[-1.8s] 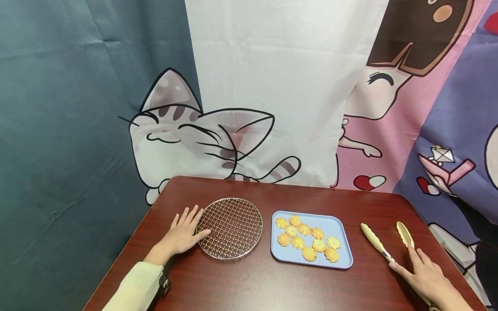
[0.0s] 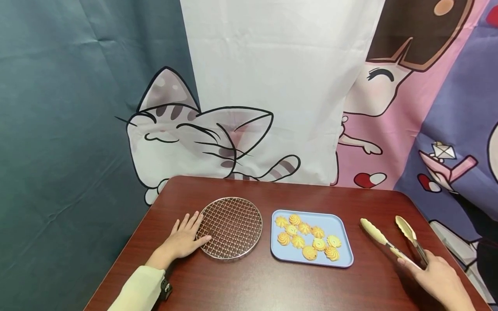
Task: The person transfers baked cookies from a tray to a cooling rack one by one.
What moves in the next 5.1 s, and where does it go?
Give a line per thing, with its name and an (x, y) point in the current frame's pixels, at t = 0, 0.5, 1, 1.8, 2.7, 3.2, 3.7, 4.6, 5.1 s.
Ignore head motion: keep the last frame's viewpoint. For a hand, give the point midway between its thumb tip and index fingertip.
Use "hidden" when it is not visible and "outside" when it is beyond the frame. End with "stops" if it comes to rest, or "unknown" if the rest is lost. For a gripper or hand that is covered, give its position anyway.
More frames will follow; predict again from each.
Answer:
metal tongs with yellow tips: (407, 251) (401, 247) (392, 253) (379, 257) (372, 255) (368, 251) (367, 251) (371, 255) (363, 249)
pale yellow cookie: (334, 241) (334, 241) (334, 241) (334, 241) (334, 241) (334, 241) (334, 241) (332, 239) (326, 233)
right hand: (414, 261) (408, 253) (399, 255) (386, 261) (378, 261) (374, 259) (373, 258) (373, 261) (367, 255)

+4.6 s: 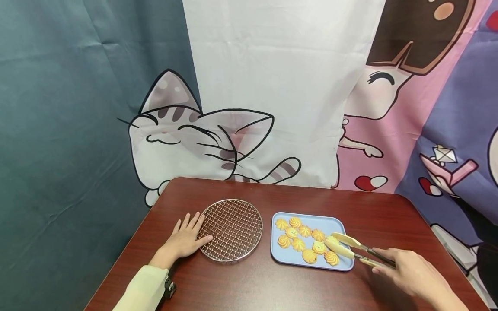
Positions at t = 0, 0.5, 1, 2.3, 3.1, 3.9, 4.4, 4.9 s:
metal tongs with yellow tips: (370, 257) (362, 250) (342, 244) (298, 224) (271, 215) (260, 211) stops
pale yellow cookie: (332, 242) (326, 235) (309, 231) (268, 214) (247, 209) (237, 205) stops
right hand: (374, 265) (368, 258) (348, 251) (302, 228) (274, 218) (261, 213) stops

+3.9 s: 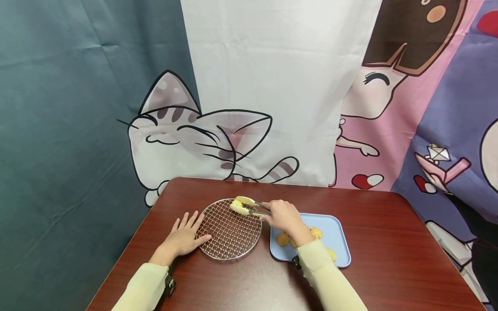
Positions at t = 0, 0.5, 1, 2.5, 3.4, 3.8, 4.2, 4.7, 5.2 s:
metal tongs with yellow tips: (259, 210) (256, 210) (256, 211) (304, 224) (337, 245) (351, 254) (366, 265) (371, 272) (371, 271)
right hand: (260, 212) (256, 212) (258, 213) (308, 228) (342, 250) (358, 261) (374, 274) (379, 282) (377, 282)

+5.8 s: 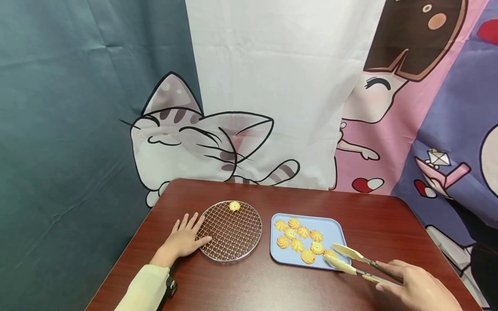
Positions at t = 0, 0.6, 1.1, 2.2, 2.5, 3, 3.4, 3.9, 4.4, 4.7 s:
metal tongs with yellow tips: (370, 270) (369, 270) (370, 269) (354, 257) (346, 253) (333, 246) (323, 242) (309, 233) (294, 227) (287, 224)
golden swirl cookie: (330, 256) (331, 255) (331, 251) (317, 238) (312, 236) (301, 232) (292, 227) (280, 222) (267, 218) (260, 215)
right hand: (375, 281) (374, 282) (376, 281) (358, 267) (351, 262) (340, 254) (329, 247) (315, 240) (300, 232) (292, 229)

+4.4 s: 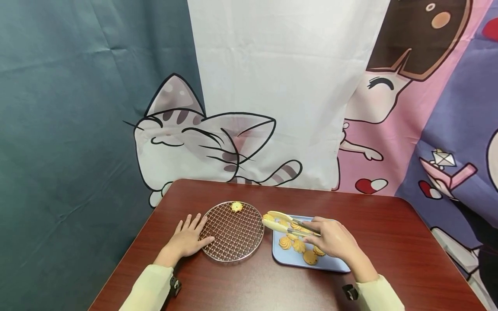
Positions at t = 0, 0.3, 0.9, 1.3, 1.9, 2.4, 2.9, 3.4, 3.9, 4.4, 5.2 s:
metal tongs with yellow tips: (296, 228) (289, 225) (276, 219) (273, 218) (271, 218) (272, 217) (281, 218) (302, 225) (320, 234) (342, 249) (352, 252)
golden swirl cookie: (268, 219) (262, 216) (252, 212) stops
right hand: (302, 233) (294, 230) (280, 222) (276, 222) (275, 222) (275, 220) (285, 223) (308, 231) (327, 242) (347, 256) (359, 262)

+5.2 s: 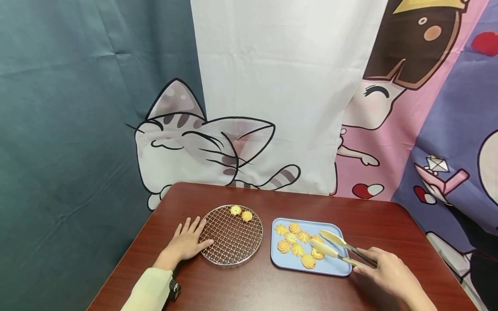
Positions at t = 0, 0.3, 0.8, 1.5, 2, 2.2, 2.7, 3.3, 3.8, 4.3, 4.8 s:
metal tongs with yellow tips: (349, 255) (351, 252) (349, 249) (349, 248) (344, 244) (341, 243) (330, 237) (313, 233) (301, 231) (293, 231) (286, 229)
golden swirl cookie: (317, 240) (317, 240) (318, 238) (319, 235) (313, 230) (311, 228) (301, 225) (285, 222) (274, 221) (266, 221) (260, 221)
right hand: (356, 265) (356, 260) (356, 257) (356, 257) (350, 252) (347, 250) (337, 245) (320, 241) (308, 237) (299, 235) (291, 235)

